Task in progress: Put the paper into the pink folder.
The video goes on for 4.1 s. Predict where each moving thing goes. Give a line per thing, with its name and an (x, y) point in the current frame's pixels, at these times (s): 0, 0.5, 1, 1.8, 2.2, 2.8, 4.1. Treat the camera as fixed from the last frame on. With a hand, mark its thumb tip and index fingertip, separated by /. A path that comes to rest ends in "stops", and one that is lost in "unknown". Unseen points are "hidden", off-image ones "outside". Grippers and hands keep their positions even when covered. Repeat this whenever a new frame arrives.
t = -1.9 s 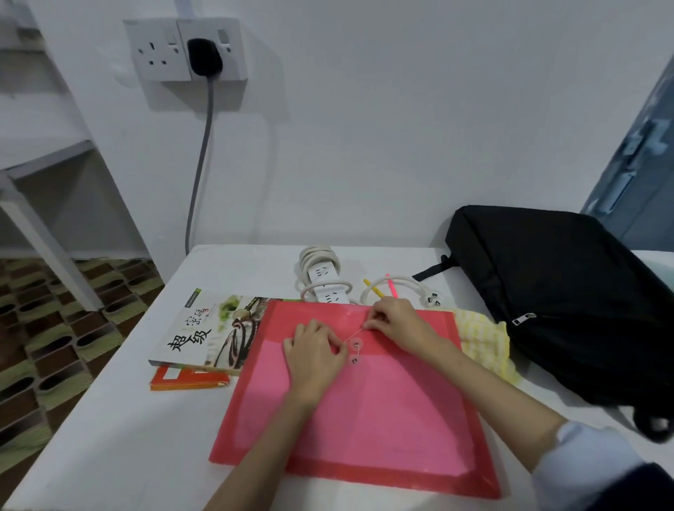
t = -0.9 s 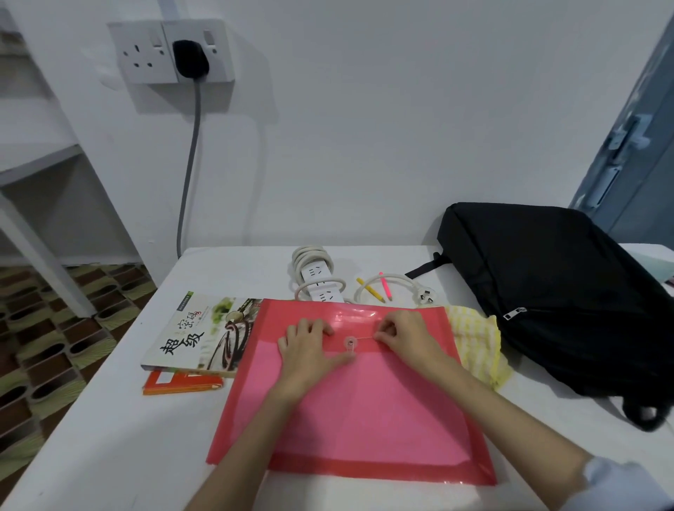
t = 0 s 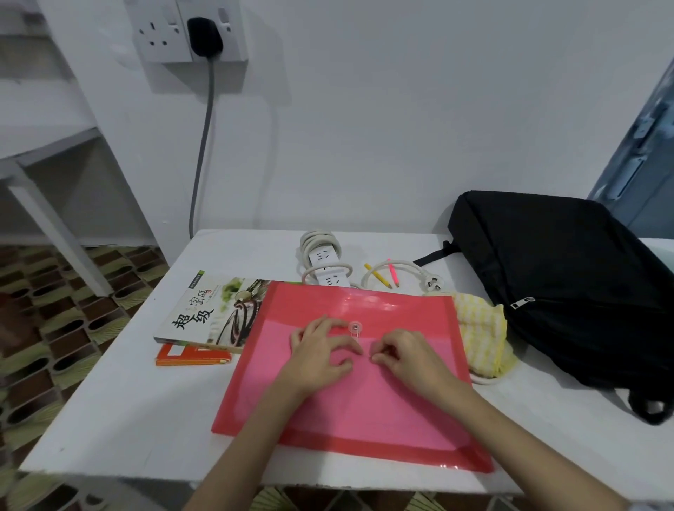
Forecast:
left hand: (355, 361)/(364, 351) (341, 333)/(340, 336) (344, 321)/(337, 319) (357, 336)/(363, 315) (362, 356)/(366, 342) (346, 354)/(343, 360) (313, 316)/(317, 317)
right hand: (372, 352)/(369, 351) (357, 339)/(358, 342) (355, 321)/(347, 314) (372, 339)/(367, 334) (365, 345)/(372, 339) (374, 327)/(376, 322) (352, 352)/(352, 345)

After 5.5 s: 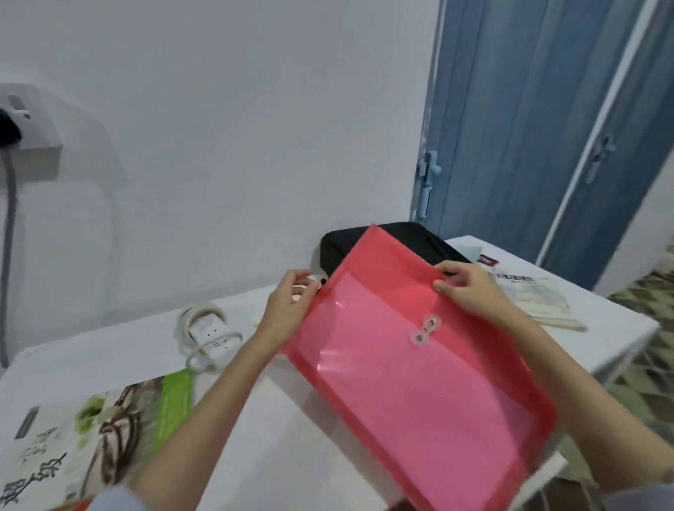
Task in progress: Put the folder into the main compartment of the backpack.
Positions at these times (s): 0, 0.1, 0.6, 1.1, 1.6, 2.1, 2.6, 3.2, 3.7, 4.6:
pink plastic folder: (416, 371) (455, 359) (544, 288) (544, 301) (567, 333) (527, 340) (526, 320) (472, 315) (477, 294) (544, 284)
black backpack: (405, 242) (405, 242) (429, 284) (436, 284) (437, 276) (443, 268) (427, 268) (428, 260) (432, 262) (461, 271)
left hand: (316, 281)/(313, 271) (328, 291)/(331, 280) (426, 330)/(420, 321) (433, 329)/(407, 303) (413, 232)/(398, 225) (416, 291)/(422, 288) (386, 306)/(403, 293) (381, 287)/(414, 273) (383, 284)/(409, 274) (304, 376)/(329, 365)
right hand: (434, 286)/(424, 278) (476, 281)/(469, 268) (605, 269)/(607, 264) (585, 277)/(579, 271) (561, 285)/(549, 274) (509, 296)/(492, 292) (496, 322)/(461, 307) (432, 304)/(427, 294) (457, 325)/(425, 306) (411, 355)/(388, 311)

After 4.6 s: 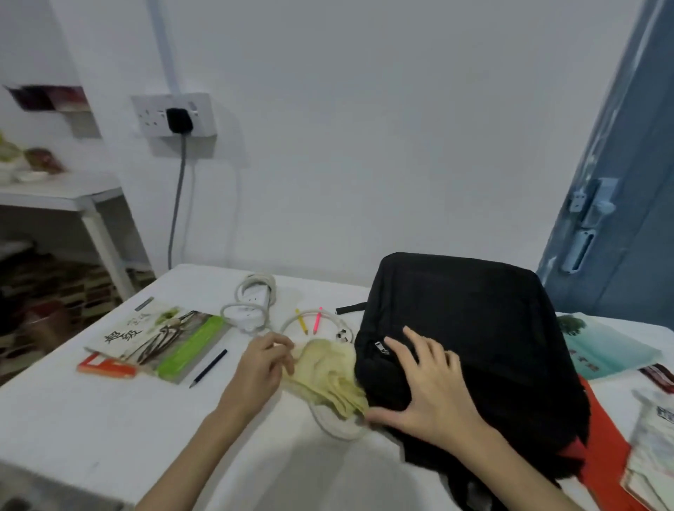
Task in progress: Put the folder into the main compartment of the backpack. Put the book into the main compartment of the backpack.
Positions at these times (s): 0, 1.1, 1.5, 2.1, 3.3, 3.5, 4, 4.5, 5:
black backpack: (474, 353) (457, 346) (485, 326) (487, 344) (484, 373) (481, 374) (479, 374) (470, 368) (482, 373)
yellow cloth: (326, 376) (271, 381) (254, 376) stops
small red and yellow candy packet: hidden hidden (434, 403) (371, 347) (416, 346) (421, 354) (477, 378) (482, 365) hidden
left hand: (269, 370)/(292, 374) (217, 377)/(229, 372) (393, 385)/(392, 373) (361, 341)/(355, 345) (398, 348)/(403, 352) (404, 355)/(409, 359) (460, 381)/(453, 382) (465, 368)/(464, 354) (473, 348)/(483, 344)
right hand: (363, 417)/(390, 358) (401, 369)/(401, 349) (478, 284)/(479, 268) (465, 366)/(460, 343) (462, 401)/(469, 391) (556, 404)/(554, 396) (501, 357)/(504, 353) (504, 354)/(508, 348) (660, 362)/(671, 358)

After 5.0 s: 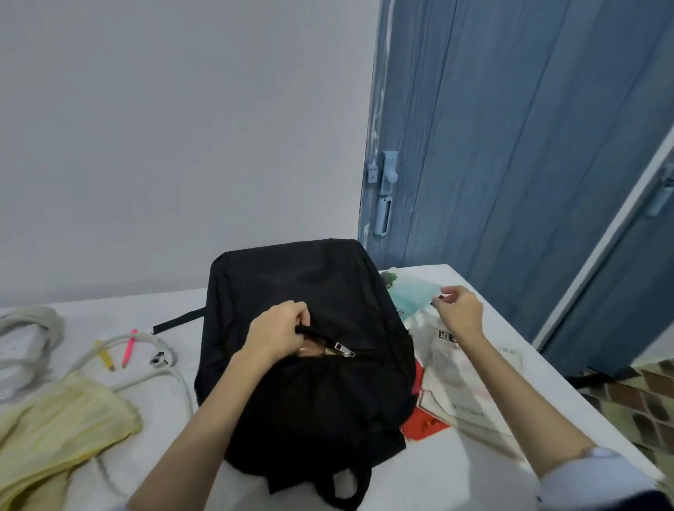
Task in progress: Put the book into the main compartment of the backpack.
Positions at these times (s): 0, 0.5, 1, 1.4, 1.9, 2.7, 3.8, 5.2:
black backpack: (307, 353) (318, 355) (321, 352) (325, 347) (315, 351) (310, 357) (316, 355) (316, 357)
dark red snack packet: (442, 305) (442, 303) (450, 276) (309, 376) (320, 358) hidden hidden hidden
left hand: (298, 330)/(304, 325) (312, 339)/(312, 333) (317, 353)/(321, 341) (268, 333)/(273, 326) (286, 360)/(283, 351) (332, 380)/(346, 365) (336, 357)/(338, 348) (362, 455)/(344, 415)
right hand: (434, 298)/(441, 292) (433, 302)/(448, 308) (444, 277)/(446, 274) (312, 382)/(302, 376) (321, 373)/(327, 369) (381, 339)/(364, 335) (347, 358)/(352, 352) (433, 343)/(453, 324)

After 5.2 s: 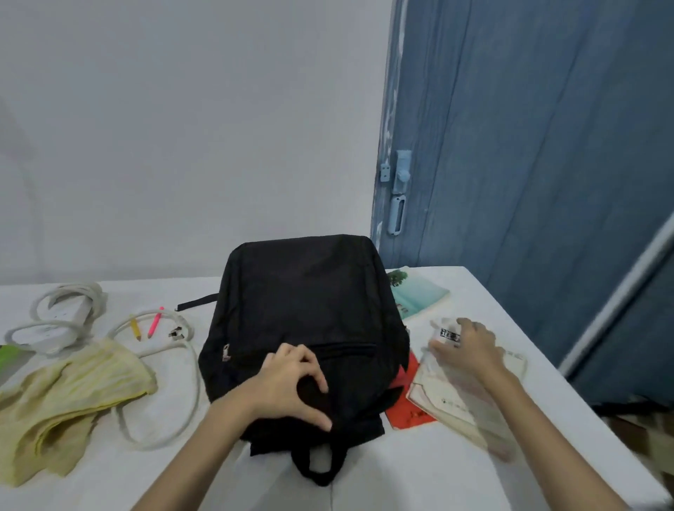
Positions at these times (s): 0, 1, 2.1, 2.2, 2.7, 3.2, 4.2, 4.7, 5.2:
black backpack: (305, 337) (302, 339) (300, 321) (298, 322) (300, 323) (304, 325) (307, 332) (303, 312) (304, 305)
worn white paperback book: (467, 388) (462, 413) (463, 359) (445, 342) (461, 293) (352, 327) hidden hidden hidden
flattened red cardboard box: (405, 400) (405, 400) (405, 400) (405, 400) (405, 400) (405, 400) (405, 400) (404, 379) (478, 345)
left hand: (335, 428)/(329, 394) (319, 367)/(317, 367) (301, 244)/(299, 224) (301, 243)/(300, 222) (298, 236)/(301, 214) (312, 243)/(313, 224) (367, 404)/(326, 361) (320, 306)/(313, 307) (310, 280)/(286, 274)
right hand: (431, 339)/(457, 323) (497, 383)/(497, 372) (502, 342)/(491, 335) (484, 332)/(474, 328) (508, 285)/(500, 282) (399, 322)/(390, 309) (427, 349)/(416, 340) (397, 368)/(410, 338) (462, 331)/(455, 326)

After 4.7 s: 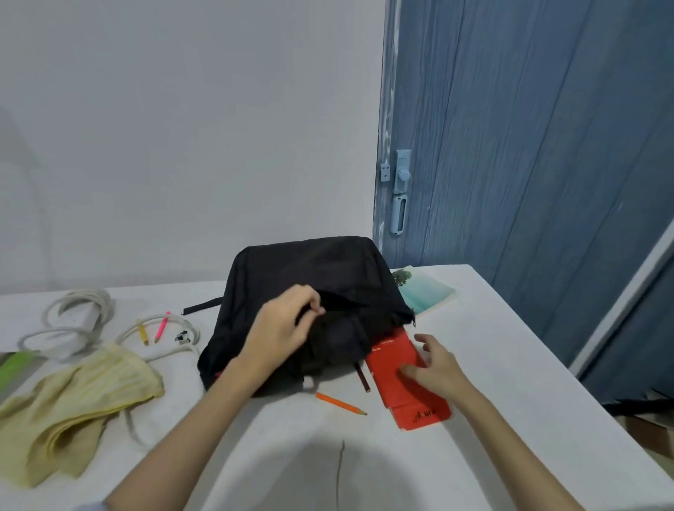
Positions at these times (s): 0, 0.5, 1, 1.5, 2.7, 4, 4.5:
black backpack: (305, 314) (306, 307) (303, 328) stops
flattened red cardboard box: (406, 379) (487, 343) (457, 310) (333, 314) outside outside outside
left hand: (321, 307)/(314, 309) (311, 282)/(286, 276) (375, 286)/(368, 284) (309, 310)/(296, 275) outside outside outside
right hand: (400, 368)/(414, 338) (465, 329)/(458, 324) (454, 298)/(413, 303) (340, 279)/(301, 308) (30, 381)/(54, 321) outside outside

